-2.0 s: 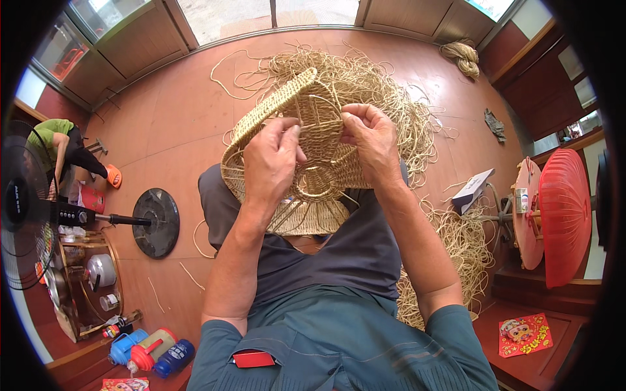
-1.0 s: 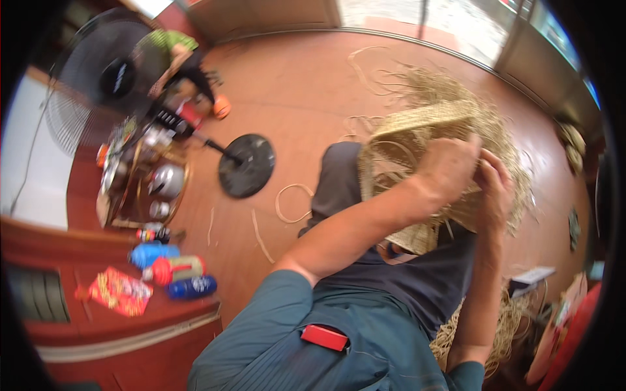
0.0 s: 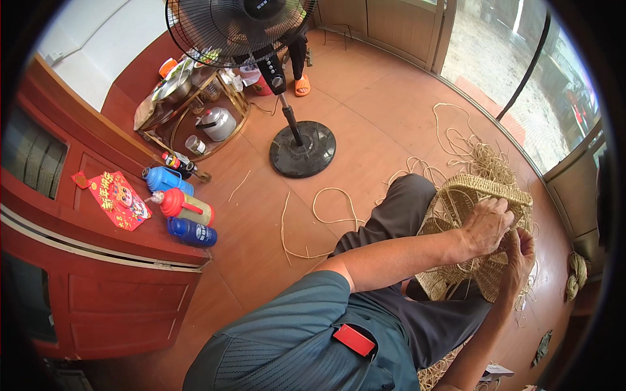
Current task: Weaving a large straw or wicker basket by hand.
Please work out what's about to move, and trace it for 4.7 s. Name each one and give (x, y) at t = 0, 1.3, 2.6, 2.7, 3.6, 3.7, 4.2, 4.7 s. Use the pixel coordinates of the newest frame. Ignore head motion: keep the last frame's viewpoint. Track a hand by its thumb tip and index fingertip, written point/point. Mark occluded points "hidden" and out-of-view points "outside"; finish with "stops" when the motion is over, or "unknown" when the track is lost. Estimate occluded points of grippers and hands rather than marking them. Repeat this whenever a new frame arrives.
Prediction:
left hand: (505, 230)/(503, 226) (502, 197)/(498, 192) (495, 203)/(499, 197) (496, 204)/(499, 198) (494, 218)/(495, 203) (496, 216)/(496, 203) (497, 218)/(497, 210) (487, 224)/(494, 214)
right hand: (517, 235)/(517, 231) (498, 207)/(495, 207) (500, 210)/(497, 206) (500, 211)/(497, 206) (506, 219)/(505, 213) (506, 219)/(505, 213) (509, 220)/(507, 216) (511, 221)/(509, 218)

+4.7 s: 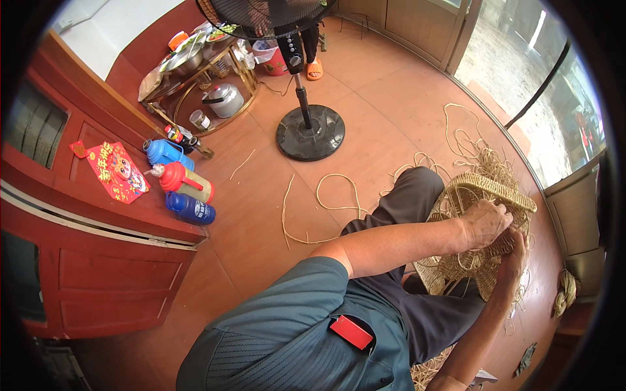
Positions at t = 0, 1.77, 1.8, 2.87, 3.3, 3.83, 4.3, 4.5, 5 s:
woven straw basket with petal pattern: (474, 235) (463, 233) (463, 234) (460, 226) (470, 227) (477, 213) (463, 241) stops
left hand: (492, 230)/(499, 220) (433, 201)/(439, 193) (433, 201)/(439, 193) (428, 189)/(429, 175) (441, 198)/(438, 180) (480, 158)/(482, 151) (487, 188)/(491, 183) (486, 192)/(490, 187) (478, 199)/(482, 196)
right hand: (514, 230)/(512, 227) (494, 218)/(506, 221) (494, 217)/(505, 220) (502, 252)/(501, 259) (510, 257)/(504, 266) (504, 259)/(494, 264) (456, 282)/(454, 286) (455, 282)/(454, 285) (450, 284)/(449, 288)

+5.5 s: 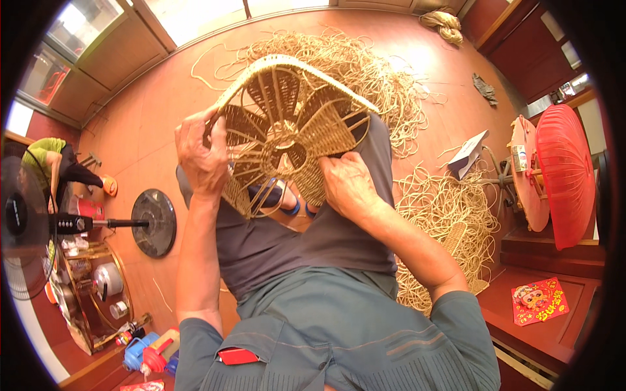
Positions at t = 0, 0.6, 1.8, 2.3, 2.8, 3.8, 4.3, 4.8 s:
long straw cord: hidden hidden hidden (375, 95) (368, 97) (341, 107) (274, 119) (279, 170)
left hand: (215, 117)/(214, 108) (181, 151)/(191, 152) (166, 170)/(181, 174) (172, 166)/(185, 169) (185, 151)/(193, 150) (293, 145)/(294, 156) (112, 202)/(122, 203) (110, 310)/(101, 307)
right hand: (332, 175)/(327, 168) (364, 263)/(371, 241) (356, 118)/(363, 111) (389, 85)/(384, 87) (412, 80)/(406, 80) (398, 71)/(397, 71) (411, 64)/(406, 70) (443, 58)/(434, 77)

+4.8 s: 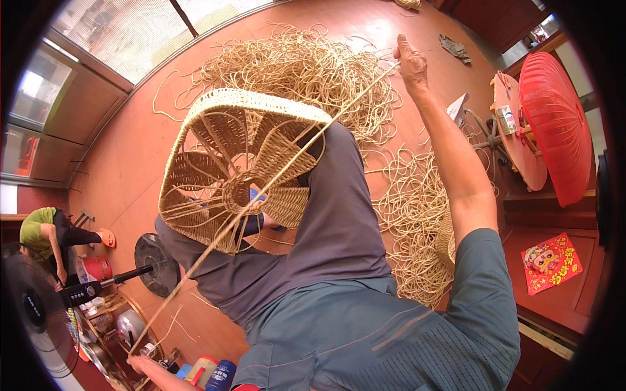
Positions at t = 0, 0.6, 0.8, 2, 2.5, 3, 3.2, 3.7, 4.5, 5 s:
long straw cord: (256, 198) (215, 256) (199, 290) (219, 254) (207, 274) (212, 266) (209, 269) (193, 239) (199, 277) (211, 256)
left hand: (143, 351)/(135, 350) (177, 238)/(156, 211) (282, 242)/(265, 202) (192, 246)/(193, 235) (204, 238)/(206, 228) (245, 233)/(244, 225) (240, 228)/(240, 223) (209, 171)/(206, 165) (221, 157)/(221, 156) (231, 161)/(226, 163)
right hand: (400, 33)/(396, 56) (285, 141)/(292, 152) (250, 220)/(256, 217) (260, 226)/(258, 222) (239, 242)/(235, 238) (255, 217)/(256, 214) (254, 213)/(257, 207) (247, 156)/(233, 142) (243, 151)/(246, 146) (246, 150)/(245, 144)

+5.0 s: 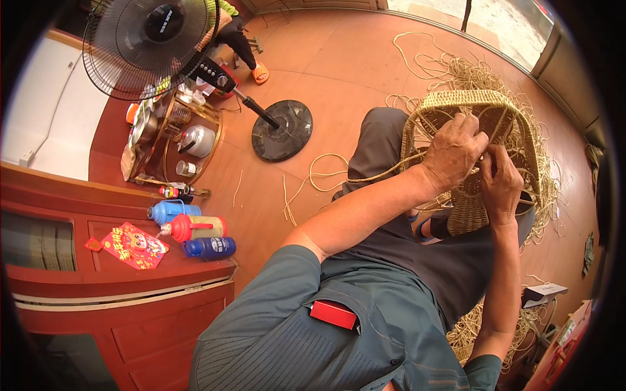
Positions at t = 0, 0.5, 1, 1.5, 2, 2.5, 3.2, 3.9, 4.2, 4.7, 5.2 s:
long straw cord: (377, 176) (379, 177) (391, 179) (387, 175) (389, 175) (390, 174) (388, 175) (388, 174) (388, 175) (384, 174) (364, 177)
left hand: (477, 148)/(476, 144) (479, 156)/(476, 150) (498, 171)/(496, 167) (489, 157)/(487, 157) (488, 160)/(490, 157) (476, 155)/(482, 142) (494, 152)/(491, 144) (491, 155)/(491, 150) (484, 163)/(484, 155) (477, 162)/(480, 155) (454, 146)/(457, 139)
right hand: (488, 153)/(490, 150) (493, 160)/(494, 153) (515, 179)/(514, 174) (506, 161)/(507, 162) (498, 162)/(495, 162) (492, 165)/(495, 160) (494, 162)/(498, 159) (497, 158)/(499, 157) (494, 165)/(495, 160) (490, 171)/(493, 162) (490, 171)/(494, 167)

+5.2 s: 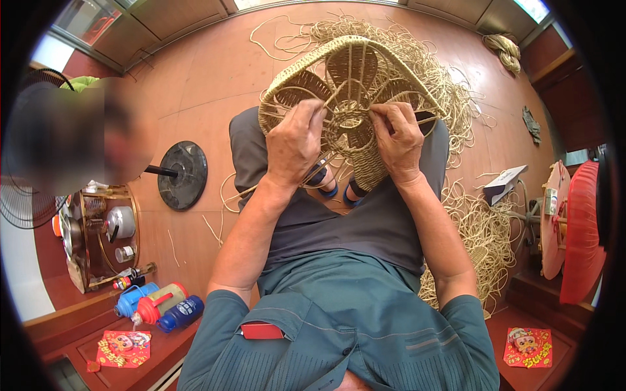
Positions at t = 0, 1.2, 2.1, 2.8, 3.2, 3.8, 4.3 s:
long straw cord: (249, 190) (315, 120) (242, 158) (279, 109) (304, 119) (304, 143) (278, 135)
left hand: (320, 112)/(320, 104) (293, 136)/(292, 143) (319, 87)/(317, 86) (360, 127)/(363, 108) (405, 146)/(414, 121) (402, 139)/(400, 136) (400, 138)/(396, 138)
right hand: (375, 113)/(376, 107) (360, 117)/(354, 108) (339, 102)/(329, 59) (374, 117)/(373, 88) (447, 124)/(443, 101) (469, 102)/(461, 81) (473, 107)/(474, 92)

